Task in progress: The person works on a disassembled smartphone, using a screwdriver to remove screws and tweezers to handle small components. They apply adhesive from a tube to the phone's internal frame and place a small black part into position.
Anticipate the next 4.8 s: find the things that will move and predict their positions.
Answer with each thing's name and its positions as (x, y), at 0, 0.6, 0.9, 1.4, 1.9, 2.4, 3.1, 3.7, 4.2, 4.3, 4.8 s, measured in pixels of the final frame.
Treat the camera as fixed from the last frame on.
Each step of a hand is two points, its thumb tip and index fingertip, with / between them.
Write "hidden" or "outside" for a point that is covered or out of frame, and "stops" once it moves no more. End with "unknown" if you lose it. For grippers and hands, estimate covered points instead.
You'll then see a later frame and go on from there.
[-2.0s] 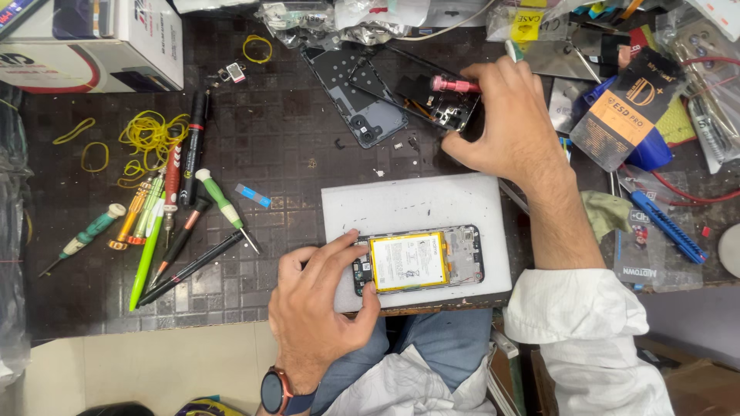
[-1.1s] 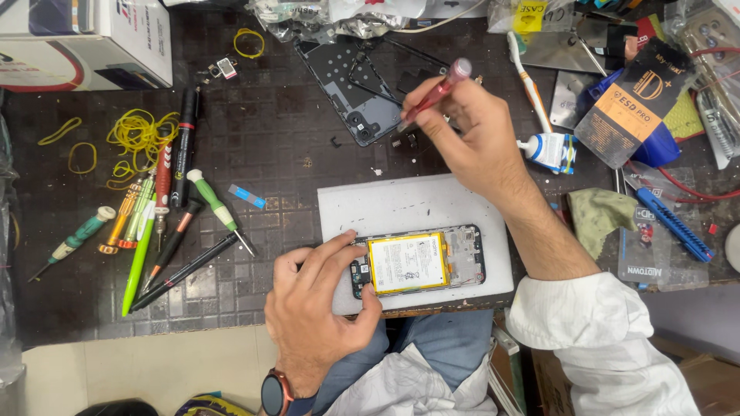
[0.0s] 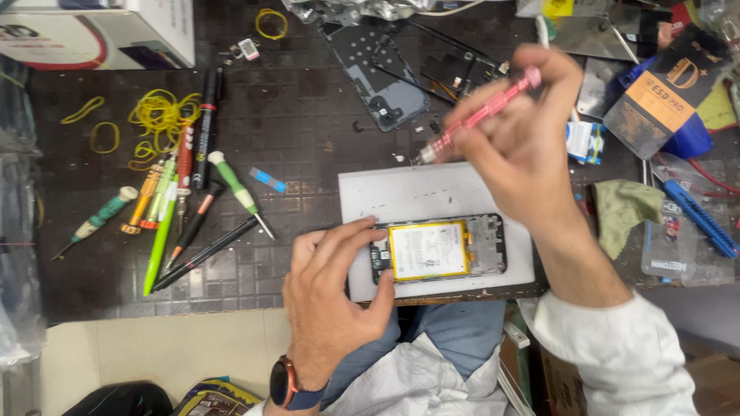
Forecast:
pink precision screwdriver: (480, 114) (438, 195) (439, 195) (443, 196) (444, 197) (444, 202) hidden hidden hidden hidden hidden
right hand: (460, 130)/(514, 74) (424, 210)/(455, 149) (423, 212)/(454, 151) (425, 213)/(460, 154) (425, 213)/(461, 156) (422, 220)/(460, 163) (400, 262)/(393, 236) (417, 243)/(420, 220) (408, 253)/(436, 220) (409, 255)/(452, 225) (404, 253)/(421, 218)

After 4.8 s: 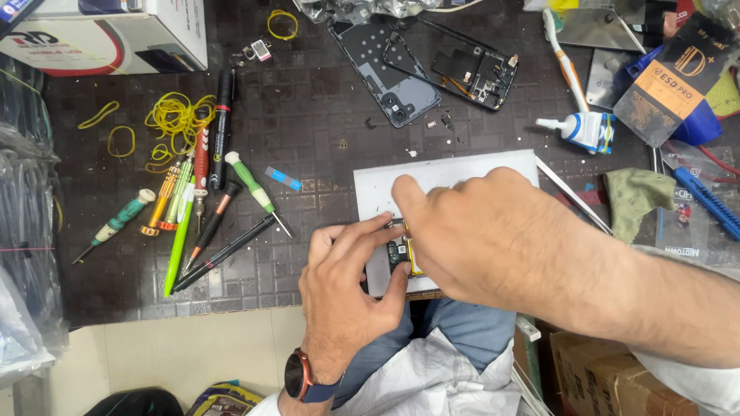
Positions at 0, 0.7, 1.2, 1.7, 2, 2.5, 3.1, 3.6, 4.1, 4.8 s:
pink precision screwdriver: hidden hidden hidden hidden hidden hidden (522, 29) (510, 45) (508, 44) (518, 41)
left hand: (401, 268)/(399, 231) (402, 268)/(397, 236) (399, 269)/(396, 237) (399, 268)/(390, 244) (399, 271)/(392, 245) (401, 268)/(389, 241) (396, 267)/(393, 231) (392, 263)/(387, 228) (387, 258)/(384, 227) (360, 89)/(357, 83)
right hand: (420, 247)/(437, 211) (438, 249)/(443, 223) (408, 248)/(438, 221) (413, 269)/(414, 224) (408, 256)/(418, 220) (404, 277)/(383, 230) (496, 48)/outside (487, 57)/(538, 15) (494, 50)/(536, 21) (504, 49)/(541, 26)

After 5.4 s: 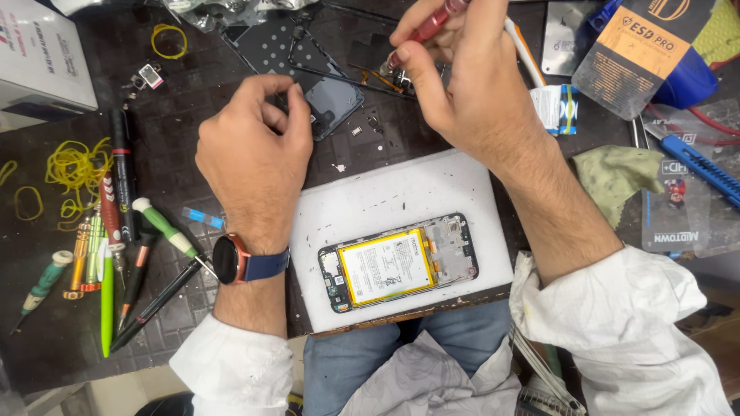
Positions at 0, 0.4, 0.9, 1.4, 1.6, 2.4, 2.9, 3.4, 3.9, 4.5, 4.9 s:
pink precision screwdriver: (425, 30) (423, 28) (421, 30) (404, 44) (407, 51) (410, 52) (409, 51) (452, 119) (402, 259) (398, 269) (391, 286)
left hand: (294, 91)/(288, 89) (310, 99)/(298, 96) (312, 94)/(304, 100) (301, 90)/(315, 110) (317, 106)/(339, 126) (333, 110)/(356, 132) (316, 101)/(351, 117) (258, 81)/(326, 90) (265, 82)/(325, 88) (265, 88)/(285, 141) (264, 91)/(285, 143)
right hand: (404, 41)/(443, 15) (411, 42)/(440, 20) (406, 45)/(435, 19) (431, 8)/outside (417, 33)/(434, 10) (394, 53)/(431, 10) (396, 55)/(420, 20) (401, 138)/(485, 25) (382, 280)/(412, 208) (375, 286)/(404, 221) (369, 289)/(389, 249)

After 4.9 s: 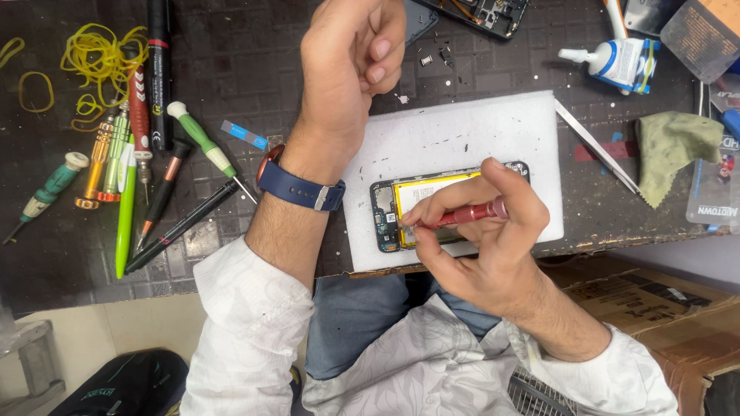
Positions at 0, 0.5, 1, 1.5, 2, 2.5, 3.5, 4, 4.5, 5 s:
pink precision screwdriver: (462, 215) hidden hidden hidden hidden hidden hidden hidden outside outside
left hand: outside/(368, 51) outside/(359, 36) outside/(364, 30) outside/(365, 33) outside/(359, 33) outside/(365, 25) outside/(363, 24) outside/(373, 22) (431, 32)/(435, 26) (416, 27)/(412, 24)
right hand: (424, 223)/(484, 168) (405, 248)/(374, 215) (423, 273)/(419, 256) (457, 266)/(437, 235) (461, 249)/(455, 237) (390, 263)/(450, 250) (396, 256)/(446, 226) outside/(630, 5) (608, 1)/(632, 3) (589, 9)/outside

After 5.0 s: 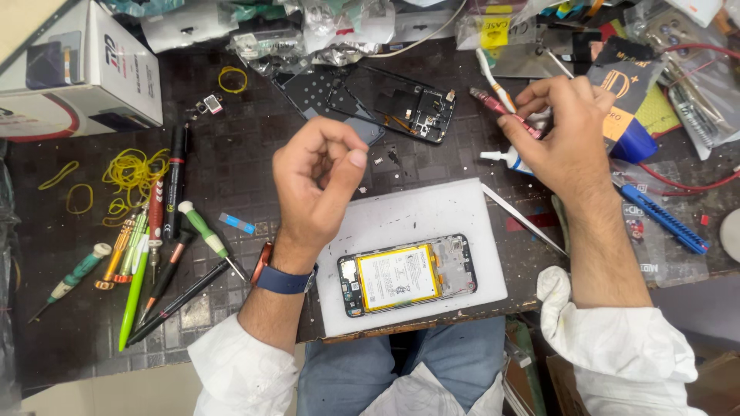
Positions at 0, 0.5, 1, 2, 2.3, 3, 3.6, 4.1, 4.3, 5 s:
blue and white adhesive tube: (519, 161) (519, 161) (519, 161) (519, 161) (523, 162) (530, 150) (536, 140) (522, 165) (516, 168) hidden
small white tube cap: (491, 155) (491, 155) (491, 155) (491, 155) (495, 156) (514, 129) (494, 128) (472, 156) (470, 163) (472, 155)
left hand: (360, 152)/(358, 150) (329, 155)/(326, 155) (307, 151)/(301, 149) (380, 198)/(375, 203) (389, 192)/(383, 197) (404, 184)/(399, 187) (420, 192)/(412, 193) stops
right hand: (504, 122)/(526, 109) (523, 114)/(537, 108) (573, 107)/(581, 111) (493, 178)/(499, 154) (498, 170)/(498, 153) (544, 131)/(521, 133) (529, 138)/(518, 133) (492, 162)/(487, 154) (481, 172)/(485, 161) (498, 168)/(513, 149)

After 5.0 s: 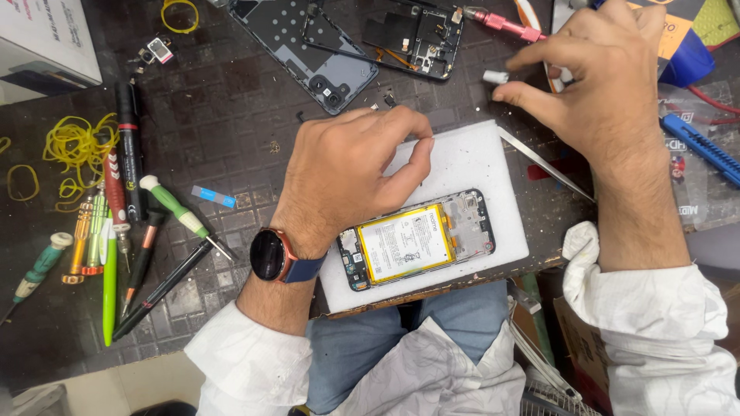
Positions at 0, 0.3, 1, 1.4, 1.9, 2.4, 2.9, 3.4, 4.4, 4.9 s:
blue and white adhesive tube: hidden hidden (655, 137) (575, 150) (516, 189) (510, 192) (509, 192) (513, 186) (599, 167) (479, 164)
left hand: (425, 142)/(418, 140) (423, 141)/(415, 141) (431, 145)/(423, 142) (434, 145)/(426, 143) (434, 145)/(424, 143) (435, 144)/(424, 143) (437, 144)/(427, 142) (406, 96)/(396, 99) (470, 191)/(451, 170) (472, 186)/(469, 153)
right hand: (510, 100)/(529, 75) (530, 105)/(557, 88) (632, 139)/(690, 110) (557, 148)/(583, 134) (517, 182)/(520, 178) (509, 181)/(514, 176) (505, 182)/(516, 177) (511, 176)/(521, 171) (580, 165)/(617, 179) (481, 205)/(509, 189)

